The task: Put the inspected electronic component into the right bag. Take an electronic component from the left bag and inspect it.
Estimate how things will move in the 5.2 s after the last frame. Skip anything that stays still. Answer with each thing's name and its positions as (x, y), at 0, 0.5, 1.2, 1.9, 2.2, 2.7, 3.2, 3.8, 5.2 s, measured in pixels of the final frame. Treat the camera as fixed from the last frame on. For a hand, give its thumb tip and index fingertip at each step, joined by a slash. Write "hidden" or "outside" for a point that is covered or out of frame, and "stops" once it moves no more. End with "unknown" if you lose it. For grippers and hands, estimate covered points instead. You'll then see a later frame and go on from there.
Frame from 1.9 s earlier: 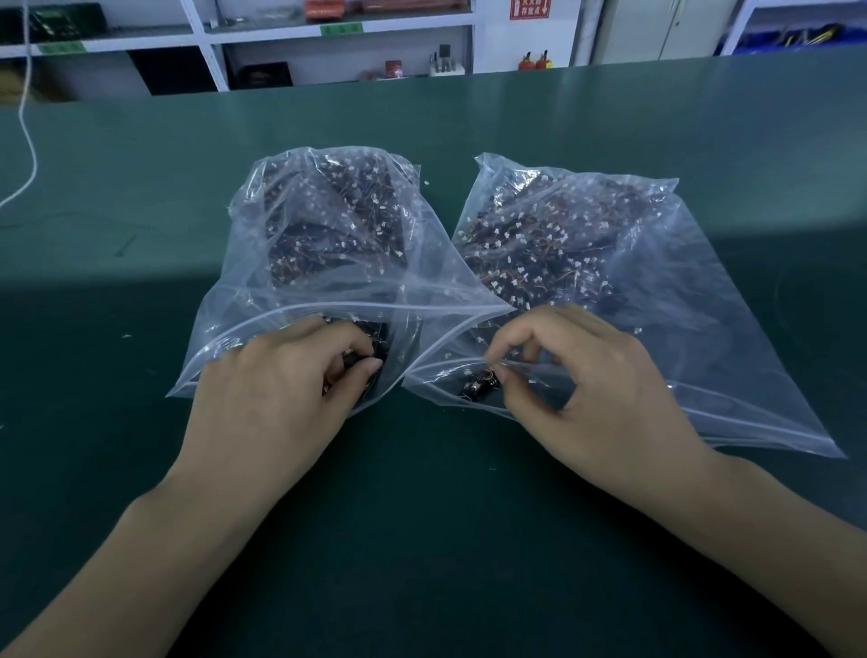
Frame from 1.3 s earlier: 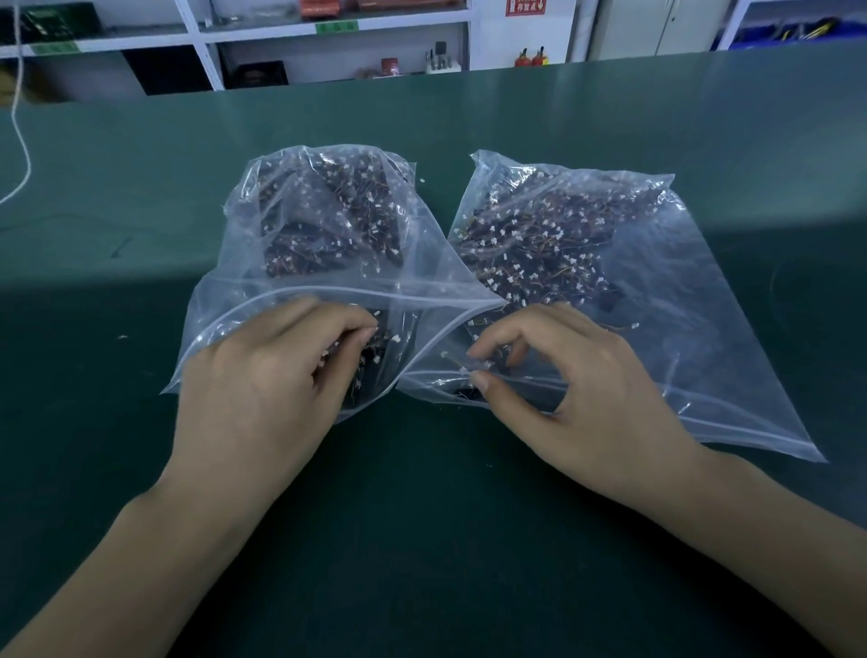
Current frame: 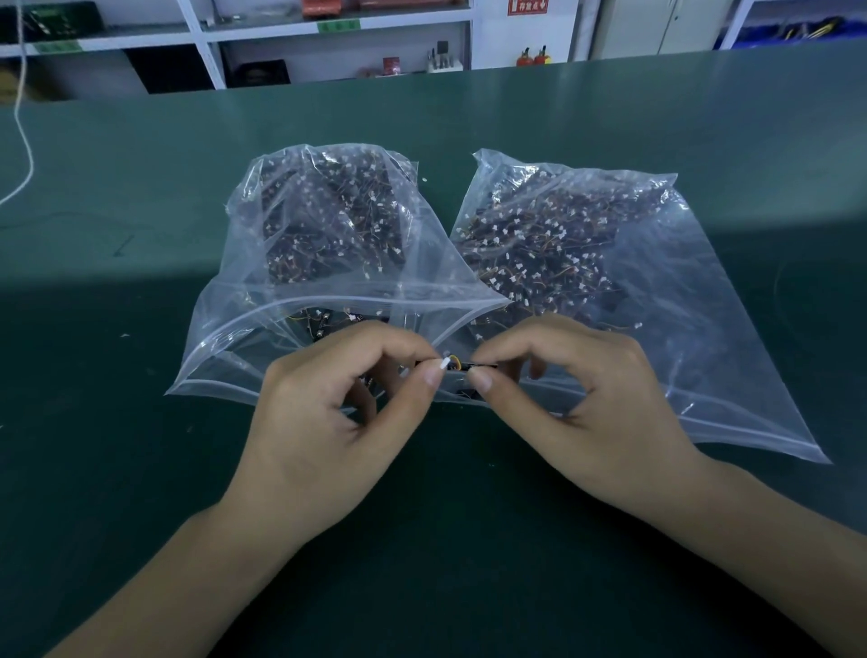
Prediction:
small black wired component: (458, 364) (461, 365) (457, 352) (464, 381) hidden hidden hidden hidden hidden
small black wired component: hidden hidden hidden hidden hidden hidden (362, 330) (452, 357) (456, 376)
left hand: (428, 366)/(432, 371) (430, 366)/(431, 377) (411, 356)/(430, 341) (435, 383)/(436, 388) (421, 368)/(391, 394) (349, 350)/(317, 347) (352, 327)/(355, 308) (440, 376)/(438, 408) (437, 378)/(435, 383)
right hand: (479, 376)/(476, 378) (482, 378)/(479, 380) (493, 394)/(484, 355) (508, 367)/(494, 363) (506, 368)/(494, 365) (504, 369)/(493, 366) (500, 374)/(491, 367) (472, 386)/(463, 366) (472, 385)/(475, 380)

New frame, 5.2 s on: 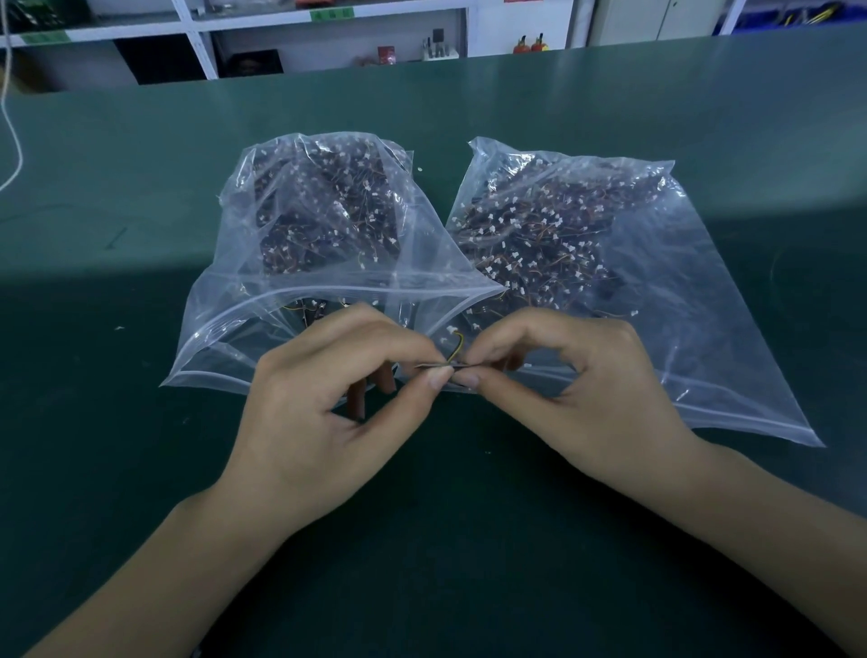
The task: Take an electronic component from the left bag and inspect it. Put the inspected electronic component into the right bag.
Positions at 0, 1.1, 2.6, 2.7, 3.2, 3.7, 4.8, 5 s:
small black wired component: (451, 364) (453, 364) (469, 362) (469, 365) hidden hidden hidden hidden
small black wired component: hidden hidden hidden hidden hidden (357, 346) (458, 361) (456, 357)
left hand: (433, 365)/(430, 371) (432, 362)/(424, 371) (431, 367)/(445, 367) (434, 369)/(445, 368) (385, 353)/(352, 354) (378, 333)/(381, 336) (452, 371)/(445, 342) (438, 365)/(431, 356)
right hand: (468, 372)/(471, 367) (473, 367)/(473, 365) (507, 343)/(488, 318) (506, 346)/(486, 319) (507, 350)/(485, 325) (502, 357)/(485, 335) (467, 371)/(475, 368) (475, 354)/(482, 355)

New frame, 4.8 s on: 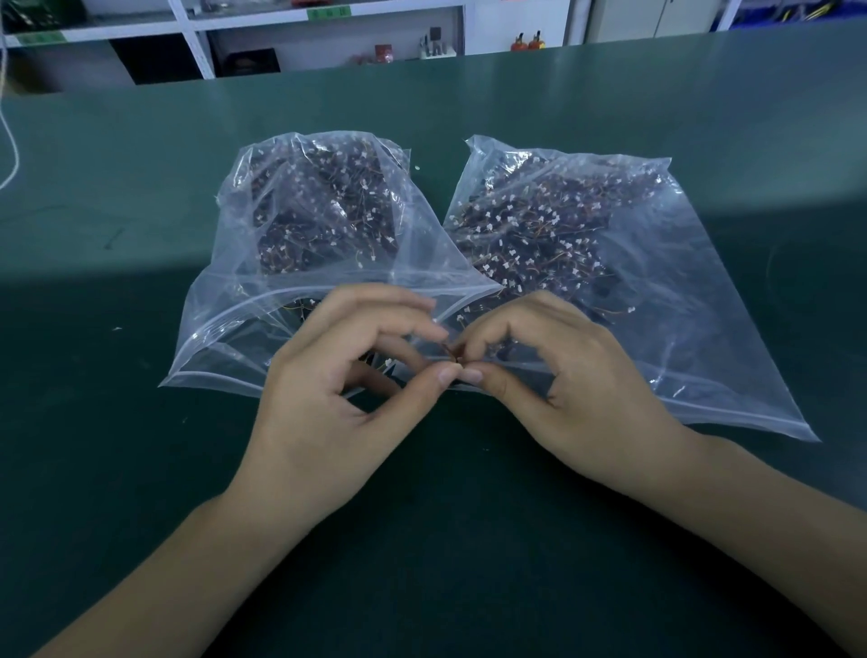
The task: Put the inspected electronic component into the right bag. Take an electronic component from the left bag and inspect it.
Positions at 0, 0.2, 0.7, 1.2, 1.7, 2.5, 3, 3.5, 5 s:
left hand: (449, 368)/(441, 340) (435, 363)/(428, 354) (438, 365)/(438, 364) (437, 370)/(434, 374) (435, 375)/(432, 376) (417, 351)/(424, 364) (427, 359)/(433, 363) (368, 332)/(346, 352) (341, 373)/(336, 381)
right hand: (464, 369)/(472, 365) (472, 352)/(479, 353) (469, 355)/(480, 355) (469, 362)/(479, 359) (466, 365)/(479, 363) (505, 350)/(485, 330) (506, 340)/(486, 325) (505, 342)/(485, 329) (489, 362)/(476, 347)

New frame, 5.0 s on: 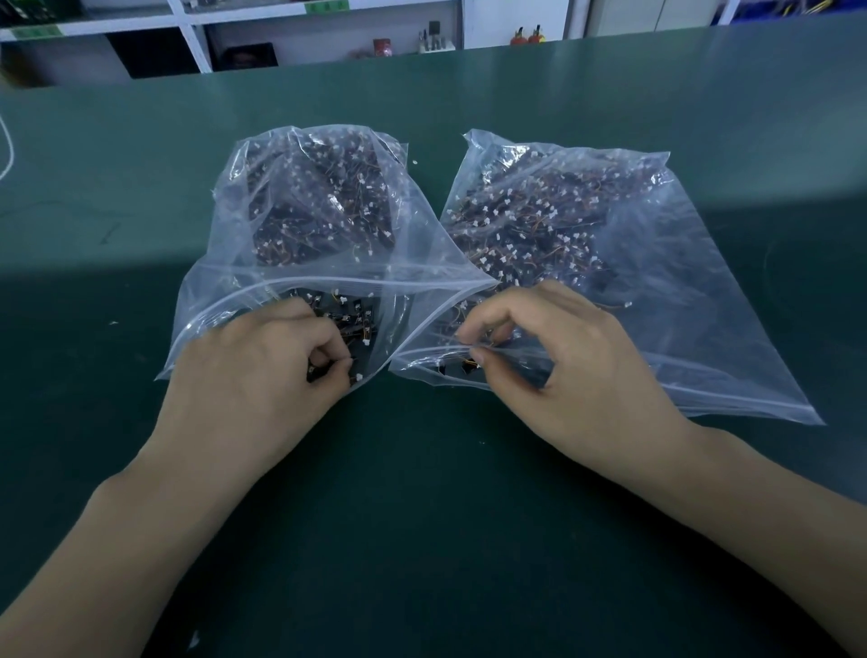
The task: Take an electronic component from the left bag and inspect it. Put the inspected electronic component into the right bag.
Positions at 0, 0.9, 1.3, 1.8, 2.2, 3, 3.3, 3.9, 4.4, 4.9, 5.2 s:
small black wired component: (345, 366) (446, 345) (453, 350) (450, 352) (451, 354) (450, 355) (452, 356) (448, 351) (461, 355) (468, 358) hidden
left hand: (338, 367)/(332, 375) (416, 332)/(432, 360) (426, 346)/(425, 373) (421, 346)/(421, 376) (420, 349)/(417, 379) (422, 350)/(416, 382) (423, 353)/(416, 381) (409, 335)/(421, 326) (420, 347)/(413, 362) (439, 354)/(412, 385) (377, 345)/(349, 325)
right hand: (486, 355)/(472, 340) (472, 343)/(475, 347) (467, 347)/(472, 356) (469, 351)/(469, 357) (468, 354)/(468, 362) (466, 355)/(466, 364) (468, 357)/(468, 366) (496, 355)/(467, 329) (498, 333)/(478, 320) (496, 341)/(476, 333) (494, 344)/(471, 337)

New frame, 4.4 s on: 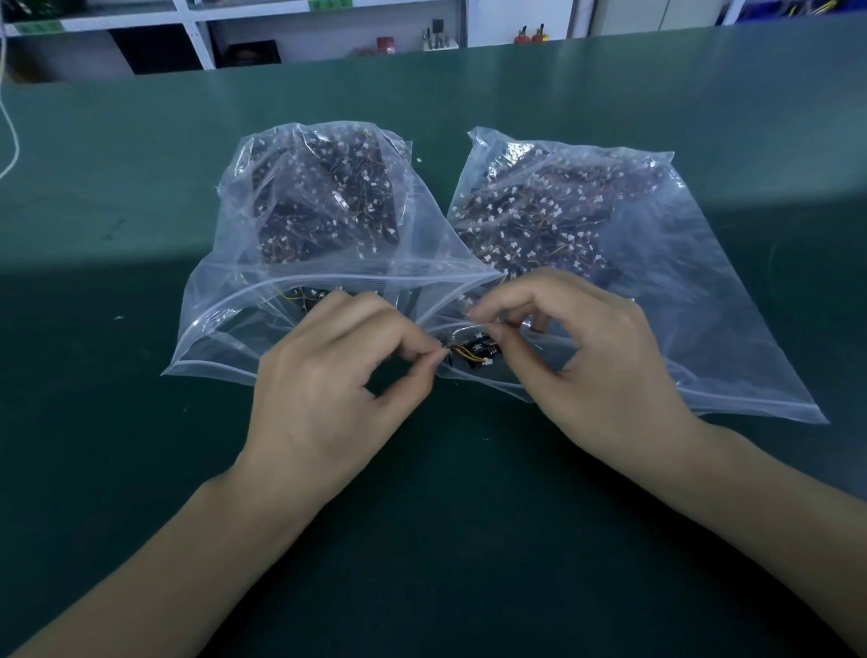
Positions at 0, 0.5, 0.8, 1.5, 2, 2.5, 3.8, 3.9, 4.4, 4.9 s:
small black wired component: hidden hidden hidden (366, 324) (428, 346) (448, 363) (447, 350) (448, 351) (450, 351) (456, 341)
left hand: (424, 343)/(416, 358) (443, 350)/(416, 380) (380, 341)/(352, 320) (358, 322)/(354, 324) (412, 323)/(426, 287) (420, 340)/(452, 326) (420, 352)/(422, 365) (420, 353)/(421, 366) (423, 352)/(422, 369) (417, 342)/(430, 346)
right hand: (502, 330)/(482, 316) (499, 337)/(480, 329) (498, 340)/(475, 334) (493, 345)/(476, 345) (461, 366)/(456, 319) (459, 376)/(458, 360) (473, 350)/(465, 353) (472, 351)/(464, 354) (472, 353)/(464, 359) (465, 381)/(456, 342)

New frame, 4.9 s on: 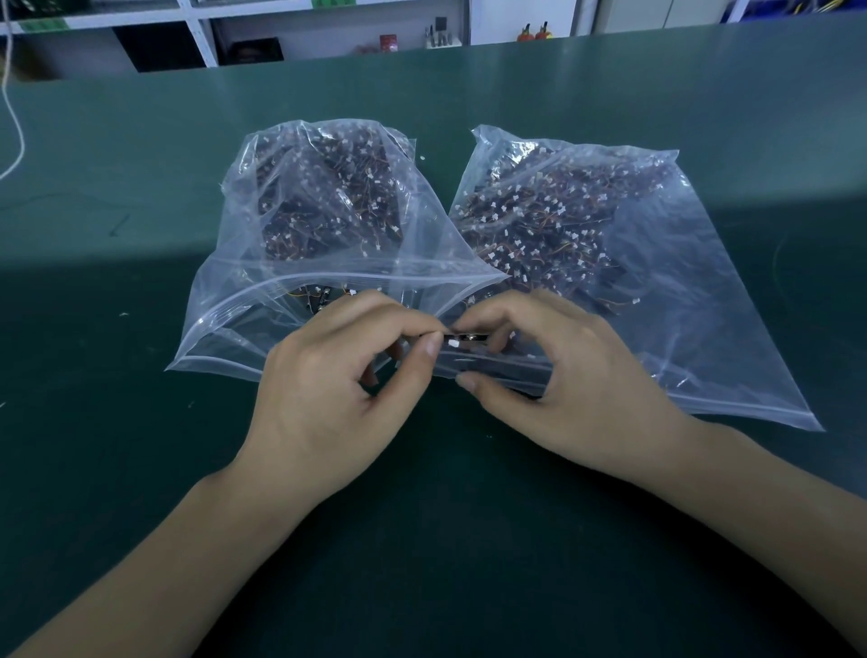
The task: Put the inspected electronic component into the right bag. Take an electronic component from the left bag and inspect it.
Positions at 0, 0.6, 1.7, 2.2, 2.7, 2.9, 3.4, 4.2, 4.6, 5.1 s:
small black wired component: (461, 338) (468, 361) hidden hidden hidden hidden hidden hidden hidden hidden
small black wired component: hidden hidden hidden (373, 312) (430, 332) (461, 344) (464, 343) (452, 344) stops
left hand: (422, 339)/(434, 343) (436, 352)/(439, 360) (383, 336)/(356, 328) (353, 324)/(349, 330) (395, 351)/(397, 352) (417, 354)/(416, 360) (430, 339)/(429, 350) (424, 341)/(423, 354) stops
right hand: (470, 378)/(460, 339) (508, 334)/(487, 316) (505, 339)/(483, 334) (496, 348)/(481, 336) (469, 353)/(460, 302) (475, 347)/(467, 333) (473, 352)/(472, 340) (470, 349)/(452, 341) (467, 354)/(452, 351) (470, 353)/(455, 353)

